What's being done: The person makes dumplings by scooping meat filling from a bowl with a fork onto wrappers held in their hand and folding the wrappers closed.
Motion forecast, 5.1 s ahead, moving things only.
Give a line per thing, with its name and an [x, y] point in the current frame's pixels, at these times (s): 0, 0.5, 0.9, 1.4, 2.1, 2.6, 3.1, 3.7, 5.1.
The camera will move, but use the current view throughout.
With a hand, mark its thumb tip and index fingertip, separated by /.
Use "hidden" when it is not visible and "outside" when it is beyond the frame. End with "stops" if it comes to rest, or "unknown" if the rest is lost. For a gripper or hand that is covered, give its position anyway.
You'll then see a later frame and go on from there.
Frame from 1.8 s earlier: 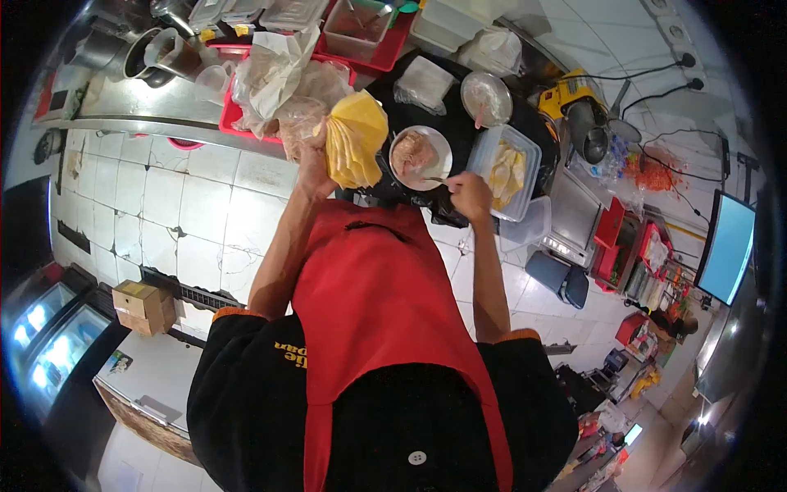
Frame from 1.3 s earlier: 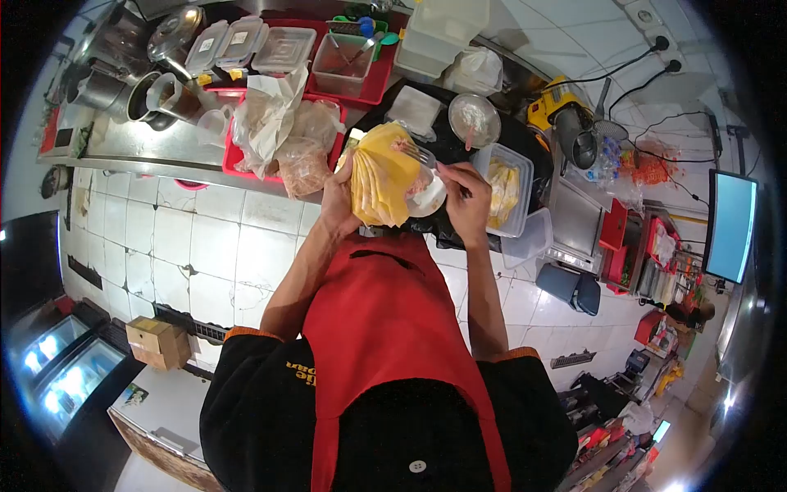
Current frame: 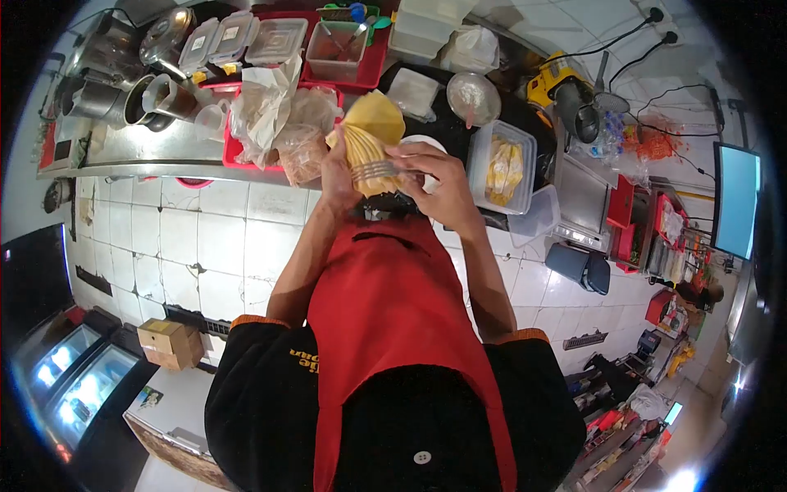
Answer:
metal fork: [391, 169] [422, 186] [428, 179] [438, 161] [439, 143] [433, 138] [423, 129] [445, 132] [428, 187]
stack of yellow dumpling wrappers: [373, 133] [319, 141] [340, 146] [366, 150] [384, 142] [375, 138] [373, 139] [391, 151] [338, 143]
left hand: [335, 127]/[371, 123] [278, 141]/[297, 126] [295, 144]/[322, 129] [326, 138]/[359, 130] [341, 136]/[374, 128] [336, 136]/[361, 128] [328, 134]/[364, 124] [367, 132]/[389, 129] [296, 142]/[317, 128]
right hand: [405, 168]/[404, 156] [436, 186]/[430, 182] [437, 179]/[433, 179] [452, 172]/[444, 164] [460, 152]/[452, 145] [451, 151]/[442, 142] [452, 148]/[436, 133] [421, 154]/[421, 134] [442, 187]/[435, 185]

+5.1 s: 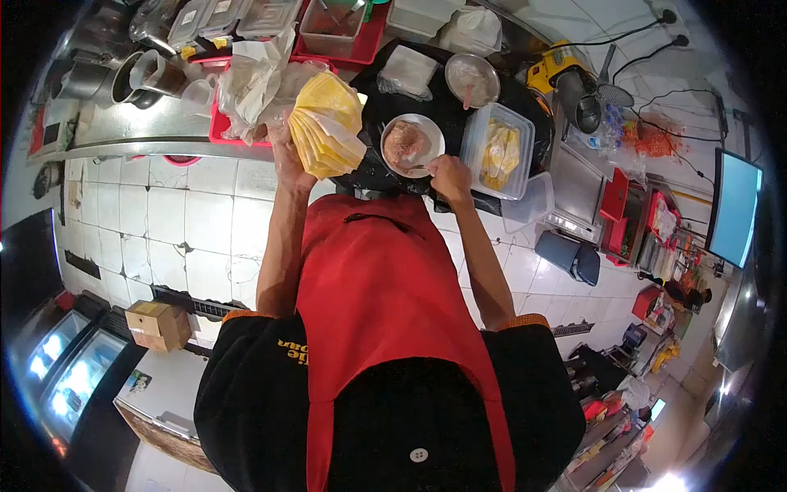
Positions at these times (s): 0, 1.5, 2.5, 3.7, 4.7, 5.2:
metal fork: [421, 167] [445, 121] [416, 163] [441, 125] [433, 125] [451, 157]
stack of yellow dumpling wrappers: [328, 118] [356, 108] [326, 113] [376, 121] [396, 129] [415, 126]
bunch of folded yellow dumplings: hidden hidden hidden hidden [395, 158] [421, 147]
left hand: [284, 116]/[308, 102] [296, 99]/[345, 82] [275, 112]/[307, 93] [328, 107]/[374, 102] [365, 107]/[402, 109] [385, 94]/[422, 102]
right hand: [435, 168]/[428, 165] [464, 131]/[455, 119] [429, 162]/[422, 157] [457, 136]/[450, 132] [431, 142]/[432, 123] [418, 157]/[443, 132]

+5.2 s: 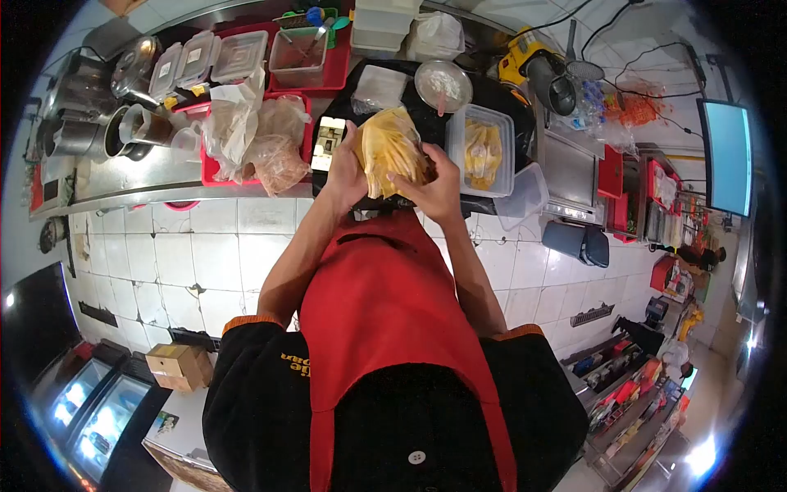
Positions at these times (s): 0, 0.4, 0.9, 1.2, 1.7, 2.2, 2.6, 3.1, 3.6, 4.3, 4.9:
metal fork: [425, 166] [520, 147] [399, 176] [401, 174] [407, 178] [421, 170] [402, 128] [401, 122] [397, 129] [393, 163] [407, 182]
stack of yellow dumpling wrappers: [386, 143] [359, 136] [331, 158] [330, 157] [335, 152] [338, 153] [364, 143] [356, 134] [342, 128] [326, 142] [314, 149]
bunch of folded yellow dumplings: [393, 162] [478, 151] stops
left hand: [352, 118]/[389, 118] [329, 123]/[354, 113] [308, 147]/[325, 141] [311, 144]/[325, 138] [317, 138]/[330, 134] [322, 138]/[337, 134] [346, 123]/[370, 117] [343, 128]/[356, 114] [317, 114]/[342, 104] [296, 130]/[324, 115] [290, 138]/[316, 121]
right hand: [393, 172]/[414, 143] [511, 153]/[527, 143] [409, 181]/[405, 178] [410, 177]/[407, 176] [419, 179]/[417, 175] [436, 169]/[433, 165] [420, 137]/[412, 127] [423, 131]/[414, 122] [419, 135]/[409, 123] [391, 166]/[387, 155] [420, 185]/[416, 182]

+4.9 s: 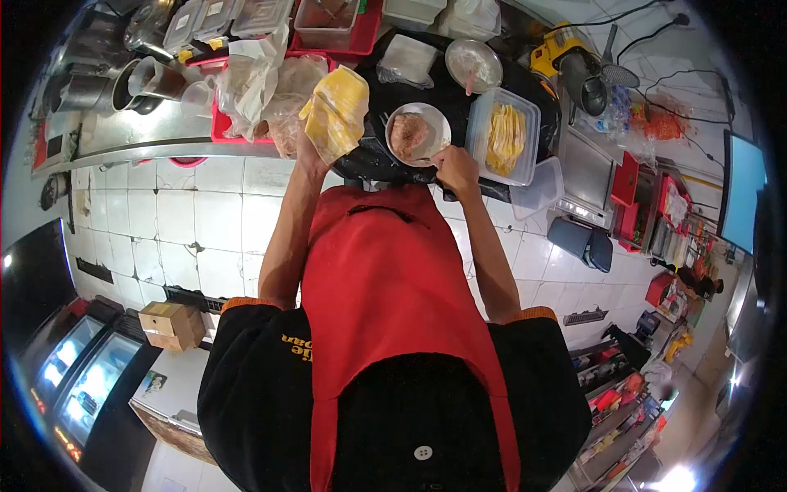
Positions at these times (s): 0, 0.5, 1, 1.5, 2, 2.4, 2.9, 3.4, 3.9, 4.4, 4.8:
metal fork: [427, 157] [426, 151] [436, 154] [439, 145] [436, 109] [431, 105] [436, 111] [386, 138] [425, 155] [439, 156] [431, 155]
stack of yellow dumpling wrappers: [336, 112] [348, 116] [345, 115] [346, 117] [385, 119] [385, 116] [352, 100] [379, 109] [334, 110] [342, 109] [357, 109]
left hand: [311, 98]/[341, 83] [322, 96]/[354, 89] [321, 98]/[354, 91] [323, 97]/[355, 91] [359, 99]/[390, 97] [361, 104]/[379, 100] [320, 86]/[357, 77] [352, 89]/[381, 87] [300, 98]/[331, 86] [314, 94]/[342, 85] unknown
right hand: [440, 162]/[435, 159] [444, 150]/[439, 153] [448, 153]/[450, 156] [456, 145]/[451, 141] [452, 118]/[445, 107] [456, 114]/[445, 107] [464, 122]/[449, 109] [397, 156]/[393, 142] [442, 161]/[437, 158] [452, 153]/[455, 152] [446, 156]/[440, 151]

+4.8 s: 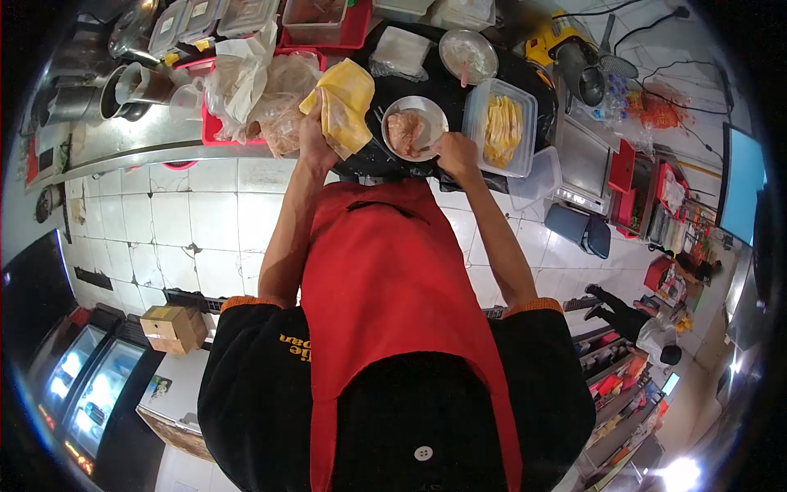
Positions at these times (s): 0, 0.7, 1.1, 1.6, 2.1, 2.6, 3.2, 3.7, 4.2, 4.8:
metal fork: [427, 149] [433, 96] [437, 93] [432, 99] [379, 122] [425, 145] [437, 147] [427, 105] [431, 94] [437, 107]
stack of yellow dumpling wrappers: [350, 106] [381, 107] [382, 106] [359, 96] [379, 101] [325, 107] [336, 110] [384, 116] [377, 108] [394, 121]
right hand: [442, 149]/[436, 144] [446, 107]/[441, 94] [467, 103]/[453, 90] [459, 111]/[444, 94] [388, 135]/[390, 115] [441, 150]/[434, 143] [456, 154]/[451, 150] [448, 115]/[442, 104] [458, 111]/[444, 97] [416, 119]/[426, 107]

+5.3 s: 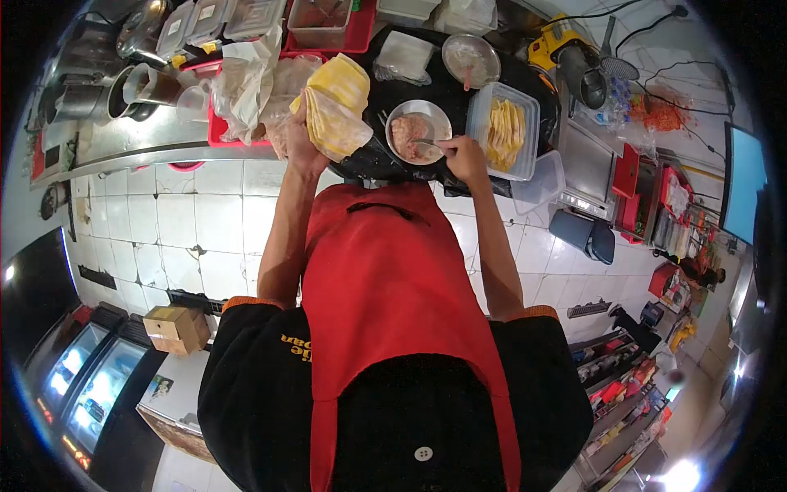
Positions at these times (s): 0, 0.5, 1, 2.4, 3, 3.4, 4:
metal fork: [429, 143] [436, 152] [439, 151] [417, 103] [384, 137] [431, 153] [433, 152]
stack of yellow dumpling wrappers: [337, 106] [340, 109] [342, 109] [362, 101] [349, 104] [331, 108] [337, 111]
left hand: [298, 90]/[334, 77] [301, 93]/[335, 82] [306, 92]/[338, 83] [323, 85]/[364, 74] [309, 88]/[345, 78] [291, 97]/[324, 81] [294, 99]/[330, 84]
right hand: [443, 145]/[434, 138] [450, 155]/[444, 152] [452, 153]/[451, 150] [445, 113]/[431, 103] [403, 144]/[391, 129] [448, 155]/[440, 152] [450, 152]/[448, 148]

